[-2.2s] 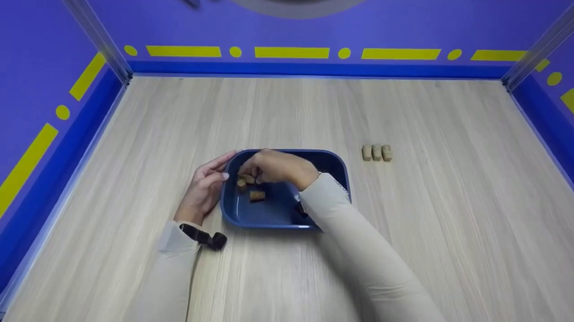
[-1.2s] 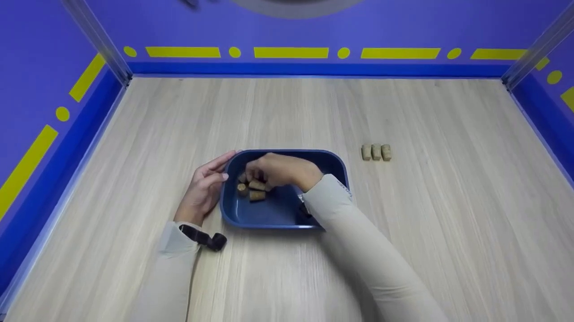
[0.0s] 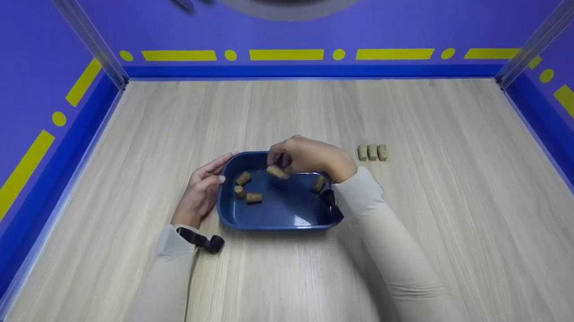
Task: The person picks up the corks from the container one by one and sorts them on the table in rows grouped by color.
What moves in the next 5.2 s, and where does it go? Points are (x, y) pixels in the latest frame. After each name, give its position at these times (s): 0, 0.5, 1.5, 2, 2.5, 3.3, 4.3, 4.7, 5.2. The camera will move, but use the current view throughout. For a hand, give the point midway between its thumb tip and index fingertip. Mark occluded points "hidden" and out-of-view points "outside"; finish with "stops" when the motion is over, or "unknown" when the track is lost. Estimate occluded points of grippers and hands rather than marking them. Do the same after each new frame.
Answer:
light tan cork: (277, 172) (296, 159) (344, 142) (368, 143) (384, 146) (393, 153) stops
right hand: (281, 175) (300, 164) (348, 146) (374, 145) (387, 148) (396, 155) (396, 150) (386, 145) (357, 148)

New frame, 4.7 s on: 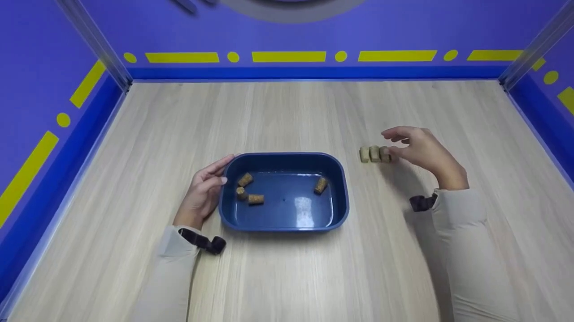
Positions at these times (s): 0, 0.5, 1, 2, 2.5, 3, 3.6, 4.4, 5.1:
brown cork: (256, 199) (256, 199) (256, 199) (256, 199) (256, 199) (259, 200) (266, 197) (275, 181) (294, 168)
right hand: (388, 147) (359, 150) (316, 162) (265, 189) (260, 200) (264, 201) (271, 200) (279, 185) (297, 174)

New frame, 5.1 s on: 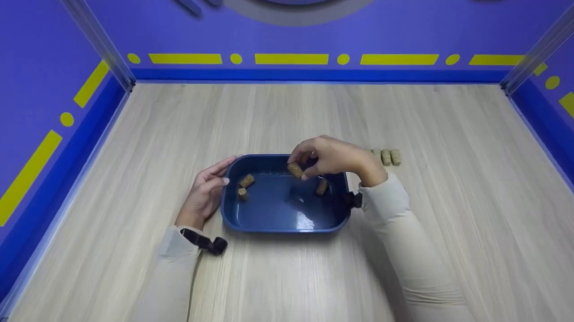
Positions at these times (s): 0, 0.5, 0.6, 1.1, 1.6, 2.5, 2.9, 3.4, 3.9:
brown cork: (296, 170) (310, 164) (314, 163) (330, 158) (349, 160) (367, 168) (370, 172) stops
right hand: (299, 175) (314, 168) (318, 167) (334, 163) (355, 164) (372, 172) (373, 177) stops

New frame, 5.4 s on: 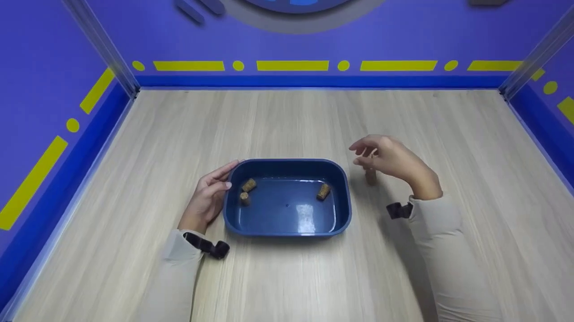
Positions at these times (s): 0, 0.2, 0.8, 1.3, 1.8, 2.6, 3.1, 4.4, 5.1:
brown cork: (244, 199) (244, 199) (244, 199) (244, 199) (244, 199) (248, 202) (251, 204) (286, 177) (321, 163)
right hand: (356, 160) (345, 157) (297, 163) (268, 182) (253, 198) (253, 206) (253, 209) (290, 180) (326, 166)

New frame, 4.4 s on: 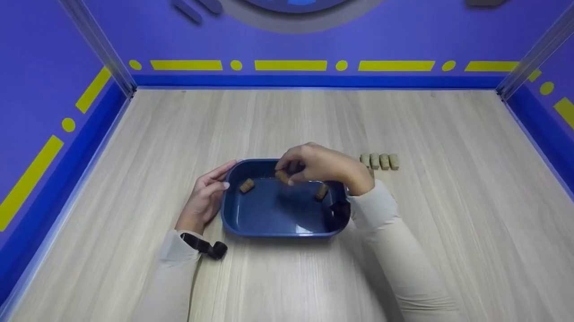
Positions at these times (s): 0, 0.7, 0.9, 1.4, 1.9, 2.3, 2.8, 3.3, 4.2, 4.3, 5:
brown cork: (283, 177) (319, 163) (328, 163) (350, 165) (369, 170) (378, 171) (380, 177) stops
right hand: (288, 180) (324, 166) (333, 166) (355, 169) (373, 174) (382, 175) (384, 179) (382, 180) (382, 172) (380, 171) (344, 164)

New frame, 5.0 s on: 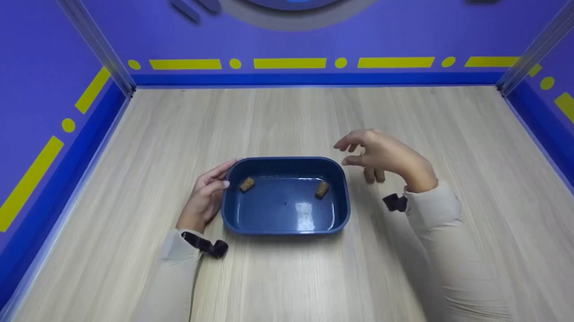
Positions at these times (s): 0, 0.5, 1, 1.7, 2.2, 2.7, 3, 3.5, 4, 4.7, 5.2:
brown cork: (247, 184) (247, 184) (247, 184) (247, 184) (247, 186) (254, 190) (255, 189) (259, 182) (274, 167) (319, 157) (349, 157)
right hand: (344, 161) (298, 165) (269, 180) (256, 188) (255, 192) (259, 201) (260, 200) (262, 192) (278, 174) (323, 162) (354, 163)

